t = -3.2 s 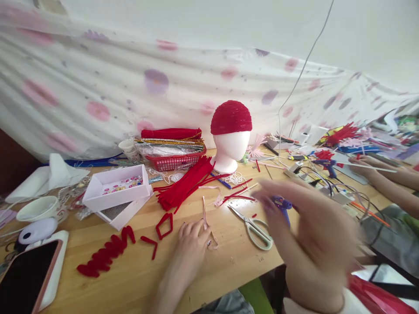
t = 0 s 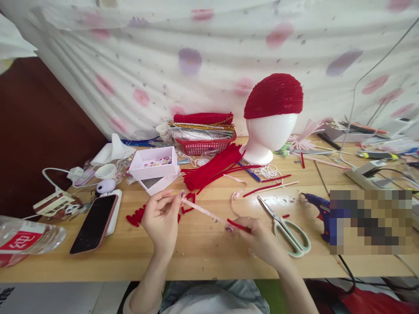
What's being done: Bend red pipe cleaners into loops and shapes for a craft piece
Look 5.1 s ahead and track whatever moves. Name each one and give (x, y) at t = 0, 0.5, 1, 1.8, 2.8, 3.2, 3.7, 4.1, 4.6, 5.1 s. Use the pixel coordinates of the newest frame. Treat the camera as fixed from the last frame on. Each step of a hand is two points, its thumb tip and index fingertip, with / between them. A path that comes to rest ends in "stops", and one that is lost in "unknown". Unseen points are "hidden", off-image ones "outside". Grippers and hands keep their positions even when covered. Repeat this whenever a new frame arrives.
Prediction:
short red pipe cleaner (twisted loop): (240, 227) (213, 219) (217, 220) (228, 212) (213, 221) (209, 220) (208, 219) (205, 225) (208, 226) (208, 231)
pale pink ribbon: (208, 214) (214, 214) (217, 215) (221, 205) (213, 216) (206, 220) (208, 219) (208, 222) (209, 227) (213, 236)
left hand: (180, 194)/(171, 193) (207, 206)/(207, 207) (209, 220)/(214, 208) (213, 191)/(212, 183) (211, 188)/(206, 179) (206, 187)/(202, 180) (207, 187)/(204, 182) (211, 188)/(207, 184) (210, 192)/(211, 187) (213, 192)/(212, 186)
right hand: (227, 225)/(227, 231) (210, 226)/(215, 248) (214, 225)/(217, 246) (222, 216)/(220, 225) (214, 227)/(212, 223) (219, 220)/(215, 211) (217, 218)/(222, 220) (219, 215)/(222, 220) (222, 215)/(226, 223) (222, 217)/(225, 224)

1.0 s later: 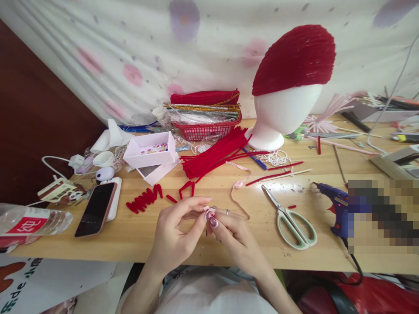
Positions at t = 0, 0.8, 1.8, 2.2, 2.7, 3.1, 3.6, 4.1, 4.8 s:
short red pipe cleaner (twisted loop): (209, 218) (217, 209) (209, 213) (211, 206) (212, 207) (212, 212) (215, 214) (215, 218) (220, 218)
pale pink ribbon: (210, 212) (212, 201) (208, 209) (203, 211) (206, 211) (206, 214) (207, 221) (211, 230) (215, 231)
left hand: (205, 213)/(209, 202) (209, 183)/(208, 174) (205, 180)/(200, 170) (199, 179)/(195, 170) (200, 179)/(197, 174) (204, 181)/(201, 176) (204, 185)/(205, 179) (207, 186)/(205, 179) (210, 184)/(207, 176)
right hand: (210, 219)/(212, 240) (218, 211)/(217, 219) (207, 223)/(207, 217) (214, 215)/(211, 204) (211, 214)/(218, 215) (214, 210)/(218, 215) (218, 210)/(222, 218) (216, 212)/(221, 219) (220, 211)/(228, 219)

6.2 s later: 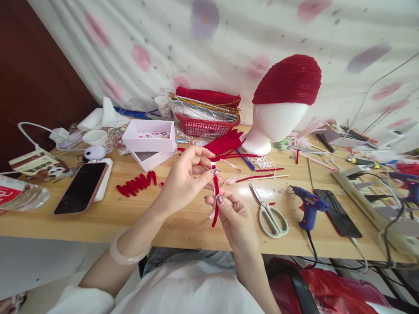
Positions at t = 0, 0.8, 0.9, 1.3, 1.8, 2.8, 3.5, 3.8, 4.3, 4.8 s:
short red pipe cleaner (twisted loop): (217, 195) (215, 195) (215, 195) (214, 195) (214, 195) (216, 199) (235, 191) (226, 195) (226, 187) (221, 206)
pale pink ribbon: (213, 209) (211, 209) (211, 208) (211, 210) (211, 211) (213, 210) (225, 202) (222, 210) (209, 220) (209, 220)
left hand: (218, 171)/(211, 159) (215, 170)/(209, 156) (214, 170)/(208, 156) (214, 170)/(208, 157) (213, 169)/(208, 157) (217, 175)/(210, 162) (214, 175)/(213, 173) (225, 183)/(225, 189) (208, 176)/(207, 184) (227, 202)/(221, 199)
right hand: (217, 196)/(216, 192) (217, 197)/(214, 194) (217, 196)/(214, 194) (216, 195)/(214, 194) (216, 195)/(214, 195) (215, 192)/(212, 193) (235, 186)/(231, 187) (227, 191)/(221, 191) (238, 192)/(231, 188) (228, 196)/(221, 194)

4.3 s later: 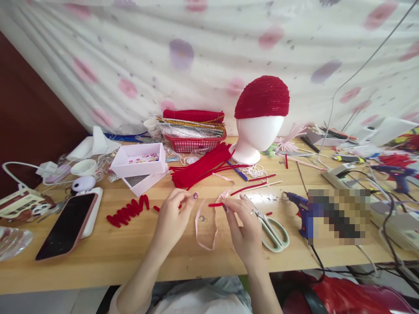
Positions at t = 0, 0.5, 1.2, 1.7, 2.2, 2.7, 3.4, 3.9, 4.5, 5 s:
short red pipe cleaner (twisted loop): (217, 205) (213, 227) (201, 208) (194, 214) (190, 213) (197, 231) (196, 244) (194, 250) (187, 248) (201, 246)
left hand: (197, 196)/(199, 203) (218, 222)/(212, 219) (198, 204)/(195, 203) (190, 202)/(193, 207) (185, 198)/(188, 203) (192, 228)/(203, 225) (191, 243)/(190, 244) (187, 248)/(186, 252) (190, 247)/(187, 258) (194, 245)/(193, 254)
right hand: (229, 208)/(221, 205) (219, 215)/(211, 214) (206, 224)/(201, 211) (201, 225)/(193, 219) (195, 224)/(188, 232) (197, 228)/(197, 238) (195, 245)/(194, 251) (196, 253)/(194, 256) (198, 258)/(196, 268) (203, 247)/(203, 253)

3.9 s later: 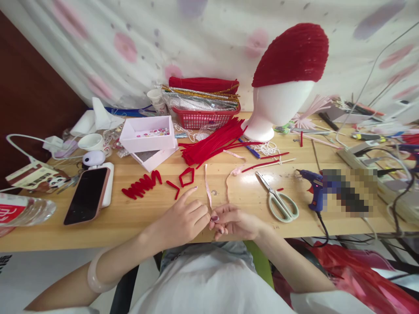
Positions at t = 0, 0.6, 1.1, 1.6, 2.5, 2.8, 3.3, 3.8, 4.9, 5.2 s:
short red pipe cleaner (twisted loop): (212, 220) (204, 218) (218, 217) (216, 215) (219, 217) (227, 217) (213, 217) (220, 205) (218, 207) (221, 212)
left hand: (206, 218)/(204, 222) (207, 218)/(205, 227) (211, 216)/(210, 223) (217, 217)/(212, 221) unknown
right hand: (214, 223)/(212, 225) (216, 227)/(214, 235) (220, 217)/(221, 223) (223, 220)/(222, 229) (225, 223)/(225, 233) (231, 219)/(230, 225) (230, 226)/(227, 233) (231, 211)/(225, 222) (225, 214)/(218, 219) (221, 225)/(223, 228)

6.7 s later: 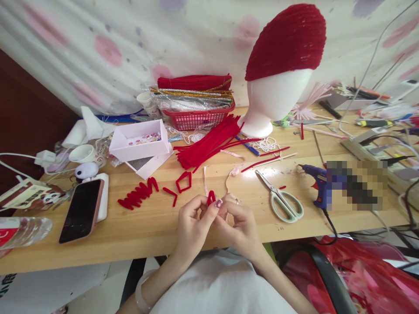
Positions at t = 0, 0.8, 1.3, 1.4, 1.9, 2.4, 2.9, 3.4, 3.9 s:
short red pipe cleaner (V-shaped loop): (172, 194) (172, 194) (172, 194) (172, 194) (165, 198) (177, 192) (185, 198) (190, 208) (195, 209)
short red pipe cleaner (twisted loop): (211, 200) (197, 208) (159, 210) (148, 207) (155, 207) (172, 203) (182, 203) (188, 215) (190, 214)
left hand: (218, 201)/(214, 214) (191, 190)/(185, 208) (151, 198)/(152, 206) (139, 197)/(141, 202) (150, 194)/(152, 203) (169, 191)/(170, 195) (180, 189)/(178, 190) (191, 199)/(188, 198) (192, 199)/(190, 195)
right hand: (214, 212)/(221, 225) (206, 215)/(200, 223) (183, 203)/(179, 206) (176, 194)/(176, 195) (170, 200)/(168, 202) (179, 196)/(186, 196) (192, 206)/(188, 200) (203, 214)/(190, 220) (201, 217)/(194, 221)

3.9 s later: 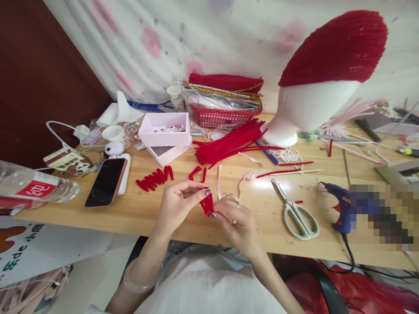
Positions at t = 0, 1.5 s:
short red pipe cleaner (twisted loop): (205, 206) (203, 197)
left hand: (210, 192)/(207, 188) (207, 200)/(204, 186)
right hand: (214, 211)/(208, 213) (218, 201)/(217, 204)

